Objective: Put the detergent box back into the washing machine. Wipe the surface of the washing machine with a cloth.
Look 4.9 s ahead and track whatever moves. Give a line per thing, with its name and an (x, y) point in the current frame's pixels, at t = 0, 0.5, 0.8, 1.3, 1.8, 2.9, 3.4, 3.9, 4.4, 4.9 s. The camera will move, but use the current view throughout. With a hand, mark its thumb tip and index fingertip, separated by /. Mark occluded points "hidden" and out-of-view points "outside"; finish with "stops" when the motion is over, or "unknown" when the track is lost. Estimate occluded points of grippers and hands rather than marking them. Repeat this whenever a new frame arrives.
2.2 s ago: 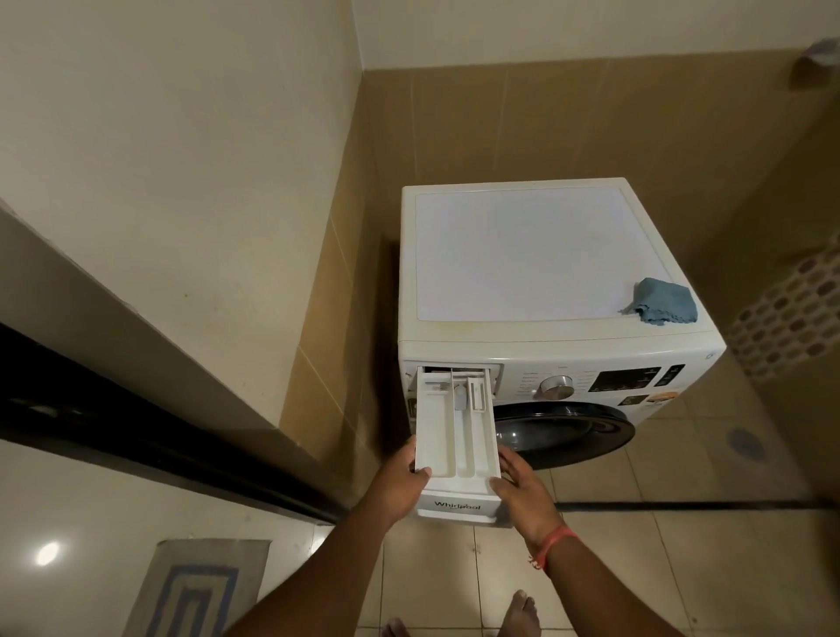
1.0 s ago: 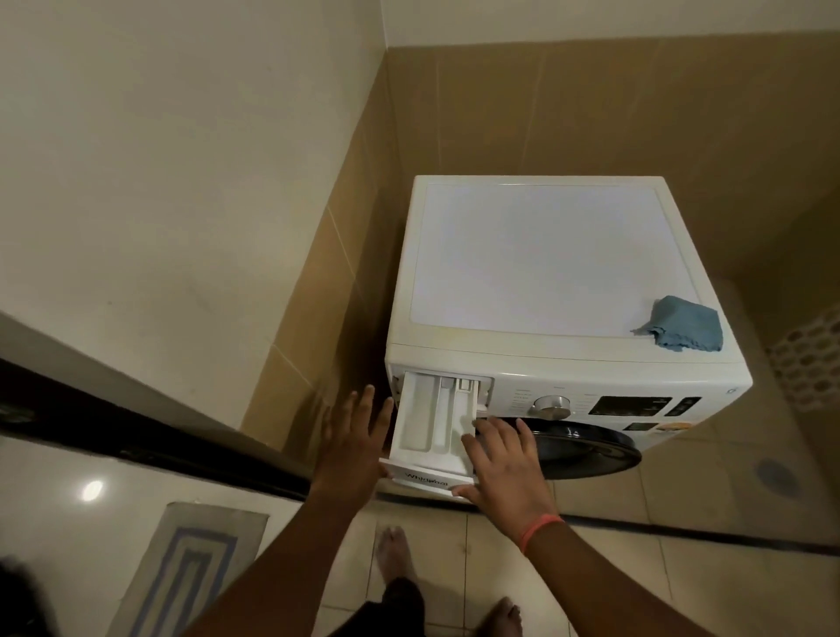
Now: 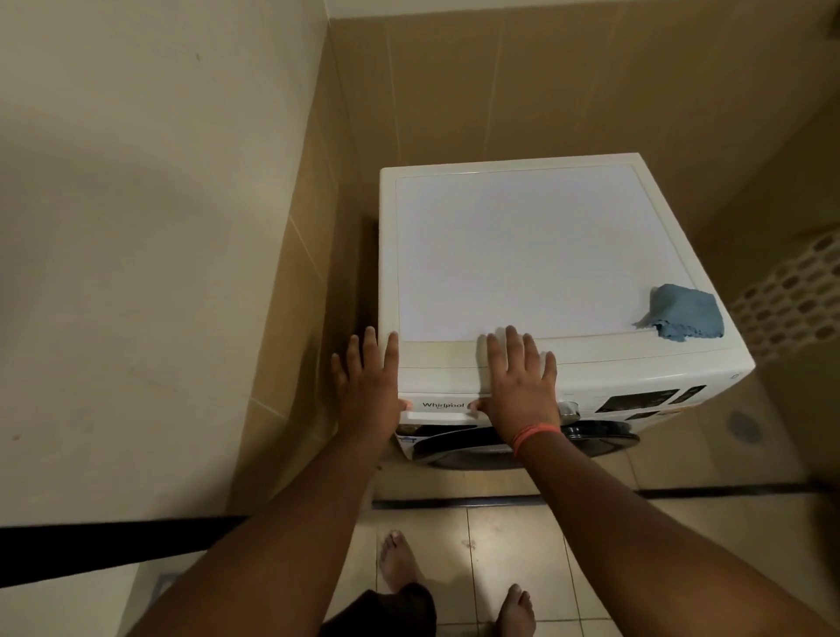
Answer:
white detergent drawer: (441, 407) (440, 402) (443, 405) (442, 405) (449, 441) (452, 467) (446, 423) (447, 403) stops
left hand: (412, 401)/(390, 330) (412, 396)/(379, 346) (380, 403)/(395, 415) (374, 395)/(412, 406) (387, 448)/(406, 462) (418, 503)/(393, 428) (411, 427)/(377, 353) (419, 394)/(426, 325) (507, 337)/(501, 280) (590, 312)/(573, 262)
right hand: (474, 406)/(497, 333) (466, 405)/(488, 363) (465, 427)/(465, 426) (469, 413)/(459, 408) (487, 487)/(477, 485) (493, 509)/(507, 424) (485, 422)/(506, 348) (489, 392)/(497, 328) (606, 343)/(632, 309) (691, 305)/(694, 301)

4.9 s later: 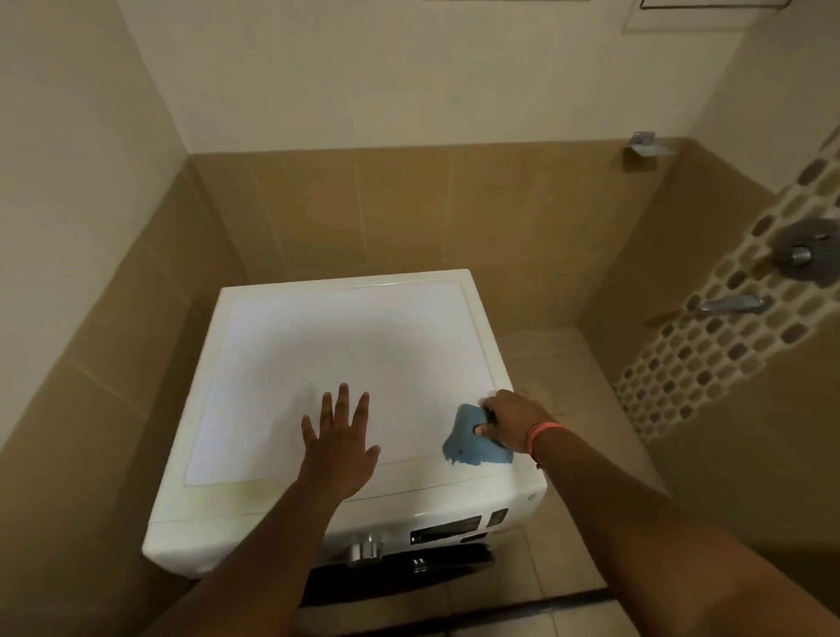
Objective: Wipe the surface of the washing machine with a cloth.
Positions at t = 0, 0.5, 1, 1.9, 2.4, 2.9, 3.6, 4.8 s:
blue cloth: (474, 437) (477, 426) (433, 389) (466, 428) (488, 437) (478, 458) (473, 477) (501, 423)
left hand: (379, 441)/(363, 390) (421, 392)/(419, 381) (421, 356)/(431, 370) (388, 407)/(377, 399) (375, 423)/(358, 409) (393, 429)/(364, 398) (386, 466)/(357, 429) (434, 431)/(382, 413)
right hand: (477, 427)/(486, 420) (474, 390)/(477, 395) (437, 362)/(431, 351) (483, 442)/(473, 431) (504, 480)/(464, 442) (500, 497)/(463, 459) (496, 515)/(458, 468) (526, 430)/(497, 433)

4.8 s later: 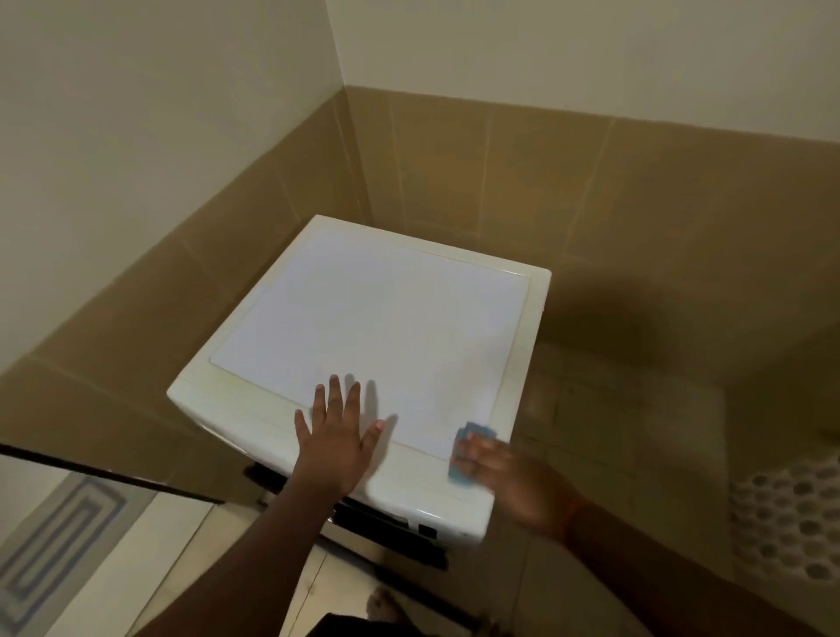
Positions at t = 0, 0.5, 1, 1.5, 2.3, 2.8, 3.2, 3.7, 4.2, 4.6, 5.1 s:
blue cloth: (471, 449) (490, 399) (511, 335) (525, 283) (493, 297) (491, 269) (474, 285) (434, 329) (451, 313) (442, 328) (403, 391)
left hand: (377, 419)/(351, 380) (404, 386)/(389, 362) (412, 350)/(393, 324) (458, 323)/(431, 297) (458, 323)/(422, 299) (426, 329)/(391, 304) (435, 339)/(410, 312) (410, 353)/(377, 331) (411, 356)/(372, 338) (396, 376)/(354, 358) (374, 391)/(331, 372)
right hand: (490, 471)/(456, 457) (505, 415)/(487, 383) (517, 346)/(513, 319) (539, 300)/(528, 271) (511, 310)/(481, 290) (493, 286)/(479, 260) (474, 309)/(459, 279) (457, 349)/(419, 332) (463, 337)/(437, 313) (452, 353)/(427, 329) (435, 412)/(390, 406)

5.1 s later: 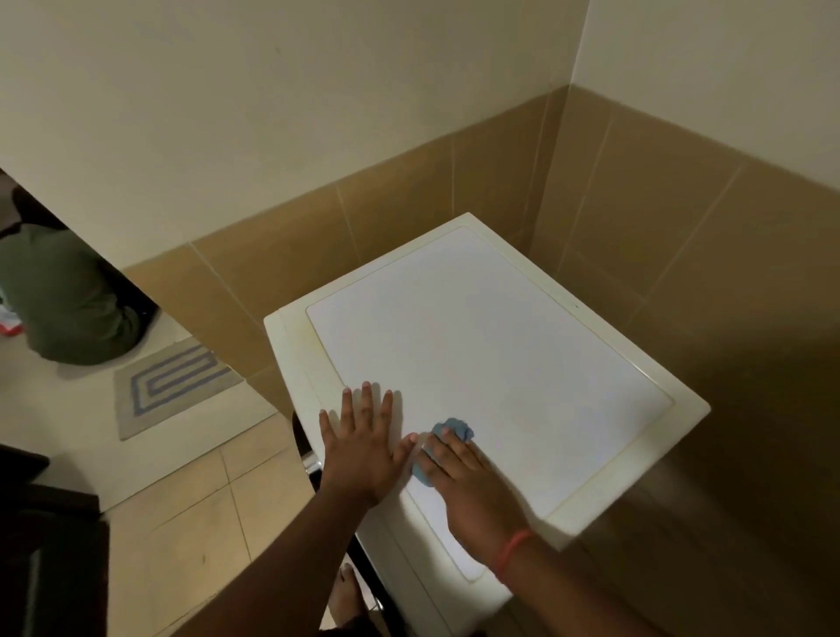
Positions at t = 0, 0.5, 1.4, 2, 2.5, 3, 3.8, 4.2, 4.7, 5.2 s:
blue cloth: (442, 447) (424, 435) (404, 420) (409, 408) (503, 363) (556, 356) (522, 342) (531, 331) (583, 326) (571, 314)
left hand: (412, 431)/(385, 385) (359, 443)/(334, 401) (358, 422)/(352, 380) (381, 416)/(373, 373) (412, 421)/(392, 378) (412, 417)/(388, 374) (442, 412)/(418, 370) (423, 408)/(397, 366) (408, 408)/(384, 367) (439, 409)/(420, 373)
right hand: (461, 493)/(422, 453) (433, 480)/(403, 440) (413, 448)/(388, 420) (414, 442)/(388, 415) (508, 394)/(486, 367) (558, 390)/(537, 353) (535, 371)/(506, 340) (545, 363)/(517, 333) (597, 348)/(582, 319) (584, 330)/(573, 299)

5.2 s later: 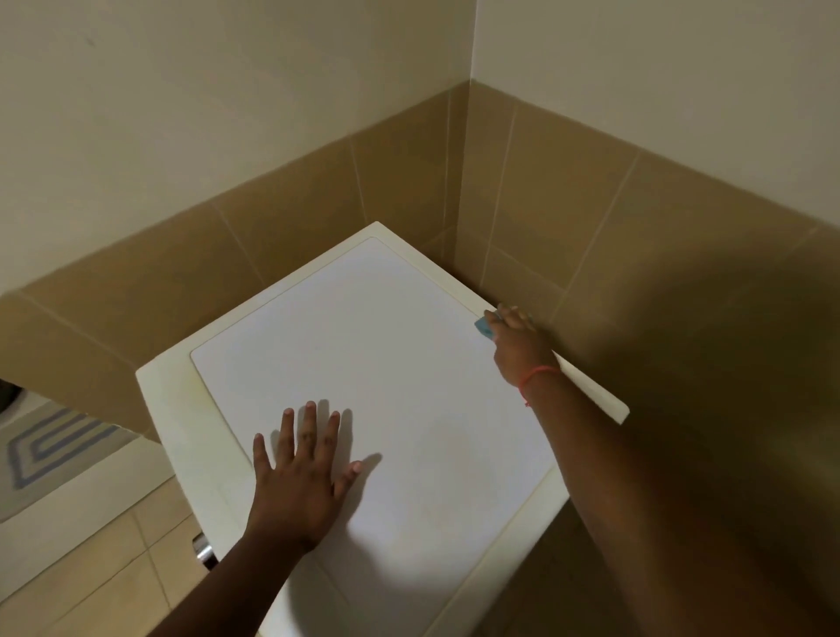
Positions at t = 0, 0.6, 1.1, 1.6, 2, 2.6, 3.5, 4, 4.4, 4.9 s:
blue cloth: (491, 324) (488, 392) (414, 413) (295, 512) (233, 494) (222, 510) (265, 449) (284, 442) (352, 440) (391, 420)
left hand: (351, 459)/(329, 416) (367, 455)/(342, 406) (295, 473)/(264, 425) (222, 481)/(188, 453) (175, 484)/(148, 462) (139, 437)/(122, 413) (162, 457)/(140, 424) (230, 462)/(200, 428) (250, 466)/(217, 431) (242, 467)/(208, 428)
right hand: (505, 341)/(492, 309) (498, 427)/(473, 389) (426, 452)/(400, 418) (319, 569)/(272, 535) (236, 560)/(200, 539) (219, 575)/(187, 532) (273, 488)/(252, 452) (295, 482)/(266, 466) (372, 477)/(339, 459) (418, 446)/(378, 432)

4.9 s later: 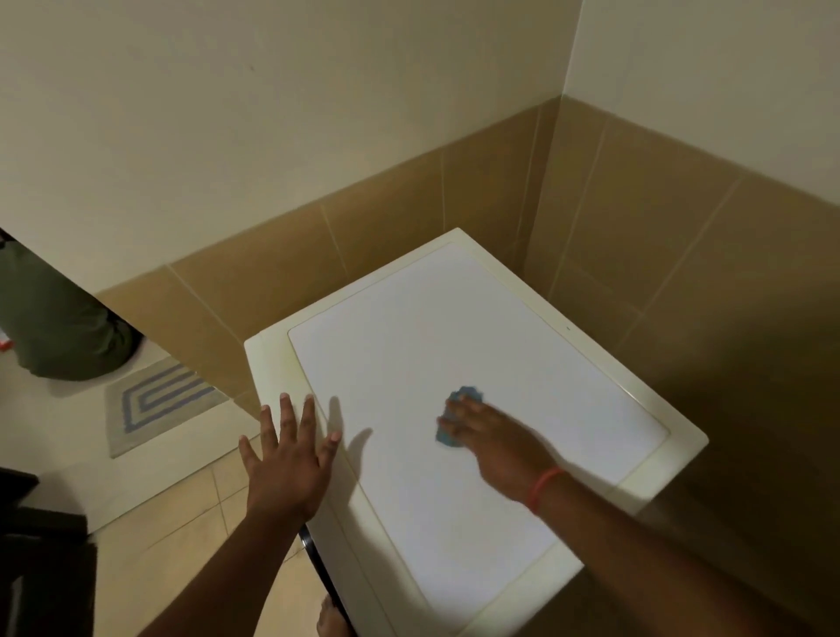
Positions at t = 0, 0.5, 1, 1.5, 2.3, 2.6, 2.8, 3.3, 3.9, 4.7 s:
blue cloth: (459, 412) (457, 388) (494, 353) (460, 346) (459, 375) (441, 364) (407, 374) (455, 354) (543, 310) (485, 268)
left hand: (332, 431)/(305, 395) (354, 418)/(330, 379) (329, 423)/(306, 385) (286, 416)/(269, 381) (258, 367)/(265, 339) (285, 362)/(289, 335) (307, 366)/(306, 336) (368, 377)/(356, 345) (394, 364)/(375, 331) (368, 331)/(357, 303)
right hand: (483, 440)/(446, 422) (476, 420)/(445, 398) (498, 382)/(480, 356) (452, 370)/(447, 351) (454, 396)/(449, 364) (438, 377)/(432, 360) (409, 398)/(392, 379) (448, 382)/(441, 361) (517, 319)/(533, 313) (463, 277)/(483, 263)

